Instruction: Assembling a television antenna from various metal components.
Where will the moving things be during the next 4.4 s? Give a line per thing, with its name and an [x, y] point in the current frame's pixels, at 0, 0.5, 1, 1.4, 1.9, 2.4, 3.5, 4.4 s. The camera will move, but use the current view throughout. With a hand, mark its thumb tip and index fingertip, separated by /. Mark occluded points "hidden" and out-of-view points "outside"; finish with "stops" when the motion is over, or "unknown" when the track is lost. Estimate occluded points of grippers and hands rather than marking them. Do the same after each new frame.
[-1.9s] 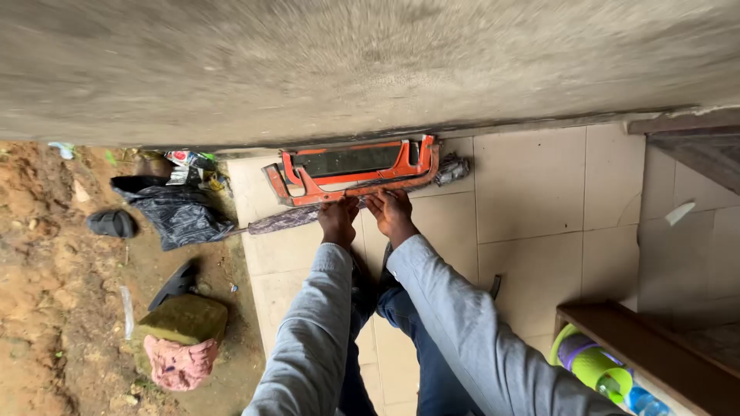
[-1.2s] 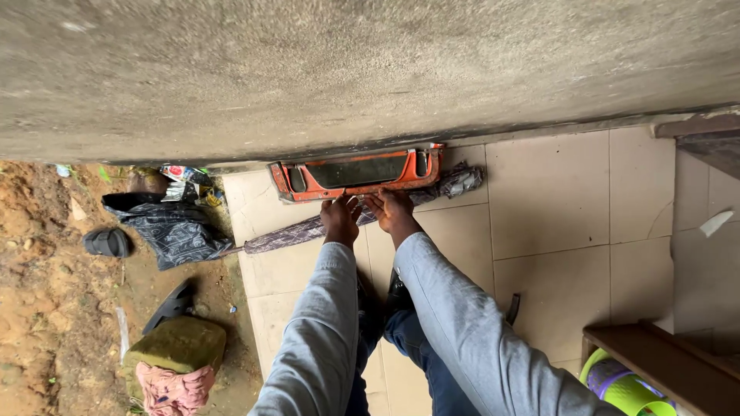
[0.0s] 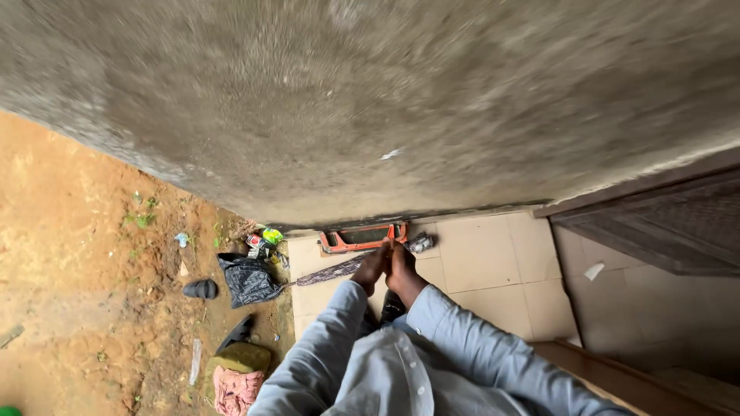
left hand: [384, 242]/[397, 255] [411, 243]/[411, 241] [431, 233]/[431, 232] [440, 239]/[443, 242] [418, 263]/[416, 268] [417, 315]/[429, 294] outside outside
right hand: [395, 241]/[392, 247] [402, 224]/[394, 228] [414, 226]/[424, 214] [449, 231]/[437, 228] [423, 255]/[418, 241] [421, 304]/[429, 291] outside outside

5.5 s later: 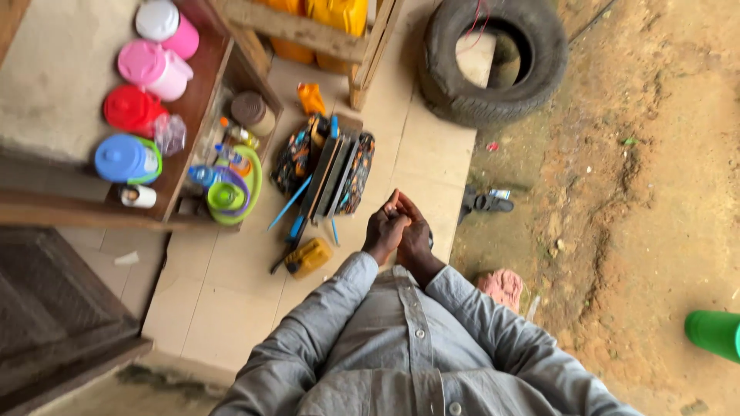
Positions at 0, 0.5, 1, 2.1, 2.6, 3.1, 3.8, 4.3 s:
left hand: [405, 219]/[394, 190] [456, 163]/[449, 144] [469, 150]/[462, 131] [456, 35]/[451, 16] outside outside outside outside
right hand: [394, 212]/[397, 194] [440, 160]/[447, 148] [454, 145]/[461, 138] [442, 29]/[451, 22] outside outside outside outside

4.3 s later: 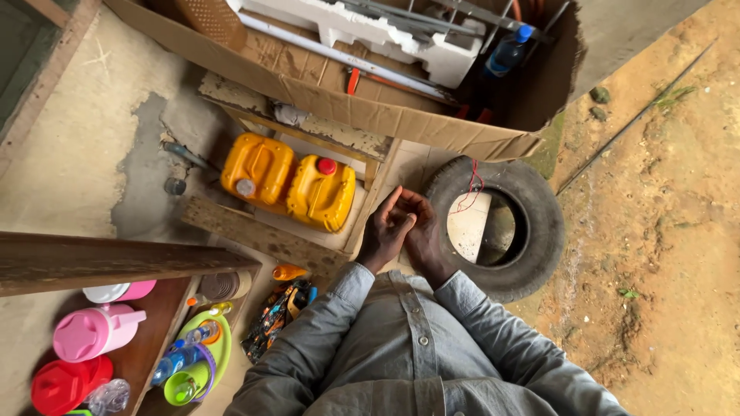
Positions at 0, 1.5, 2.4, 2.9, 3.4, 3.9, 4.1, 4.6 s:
bright orange hacksaw: [353, 83] [353, 83] [353, 83] [398, 78] [405, 87] [416, 48] [413, 37] [399, 5]
thin grey metal rod: hidden [309, 74] [309, 74] [309, 74] [312, 84] [335, 33] [338, 27] [334, 12]
left hand: [412, 219]/[399, 188] [440, 45]/[410, 22] [390, 98]/[388, 100] [388, 88]/[382, 87] [408, 90]/[388, 95] [397, 53]/[382, 65] [397, 47]/[384, 67] [369, 47]/[382, 49]
right hand: [396, 212]/[401, 194] [417, 44]/[419, 30] [395, 86]/[390, 82] [393, 110]/[389, 104] [404, 120]/[398, 118] [403, 73]/[400, 78] [406, 59]/[401, 62] [383, 14]/[381, 5]

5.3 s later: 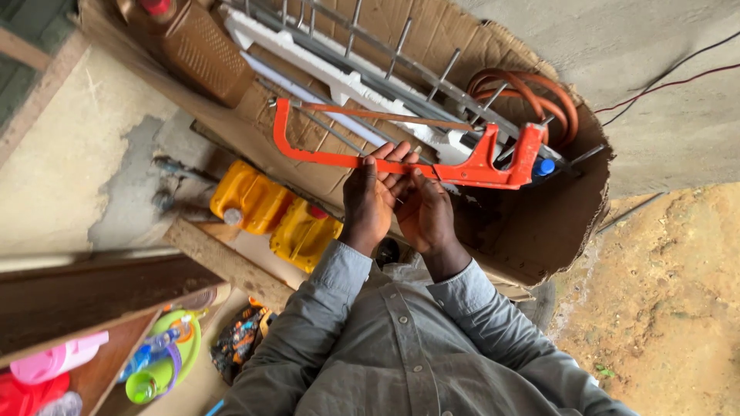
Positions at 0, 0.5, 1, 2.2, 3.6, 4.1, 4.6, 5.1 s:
bright orange hacksaw: [399, 168] [368, 205] [292, 332] outside outside outside outside outside
left hand: [364, 158]/[390, 145] [336, 205]/[361, 178] [262, 347]/[282, 306] outside outside outside outside outside
right hand: [421, 173]/[412, 176] [395, 204]/[382, 200] [322, 319]/[311, 324] outside outside outside outside outside

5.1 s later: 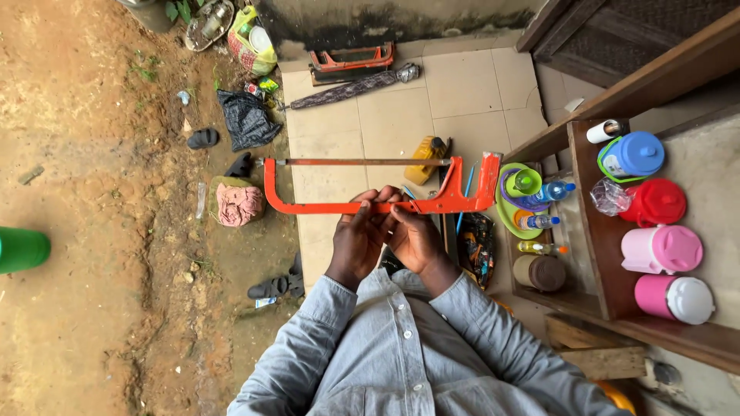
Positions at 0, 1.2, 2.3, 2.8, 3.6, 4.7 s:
bright orange hacksaw: [382, 208] [350, 83] [281, 13] outside outside outside
left hand: [362, 202]/[374, 192] [343, 102]/[355, 98] [287, 44]/[297, 43] outside outside outside
right hand: [398, 208]/[395, 199] [380, 98]/[374, 94] [336, 40]/[334, 42] outside outside outside

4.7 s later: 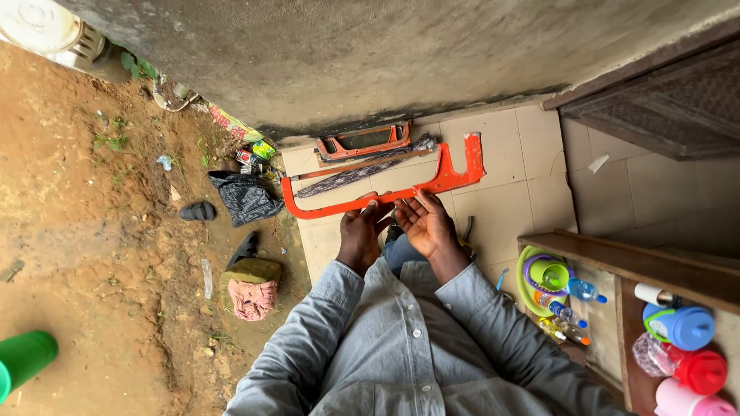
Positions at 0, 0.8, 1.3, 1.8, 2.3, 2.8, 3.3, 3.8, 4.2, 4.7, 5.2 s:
bright orange hacksaw: [386, 198] [385, 159] [378, 153] [372, 154] [370, 151] [364, 150] stops
left hand: [371, 201]/[376, 194] [364, 165]/[366, 161] [362, 159]/[365, 155] [353, 160]/[360, 158] [357, 157]/[357, 155] [361, 155]/[356, 154] [373, 160]/[367, 157] [391, 161]/[385, 163] [409, 178]/[409, 180] [437, 188]/[435, 193] [463, 174]/[454, 167]
right hand: [422, 192]/[415, 190] [410, 155]/[403, 157] [400, 147]/[395, 148] [389, 151]/[385, 152] [386, 149]/[382, 150] [384, 154]/[385, 152] [382, 157]/[383, 154] [388, 168]/[388, 165] [397, 173]/[393, 168] [424, 175]/[417, 186] [439, 162]/[433, 151]

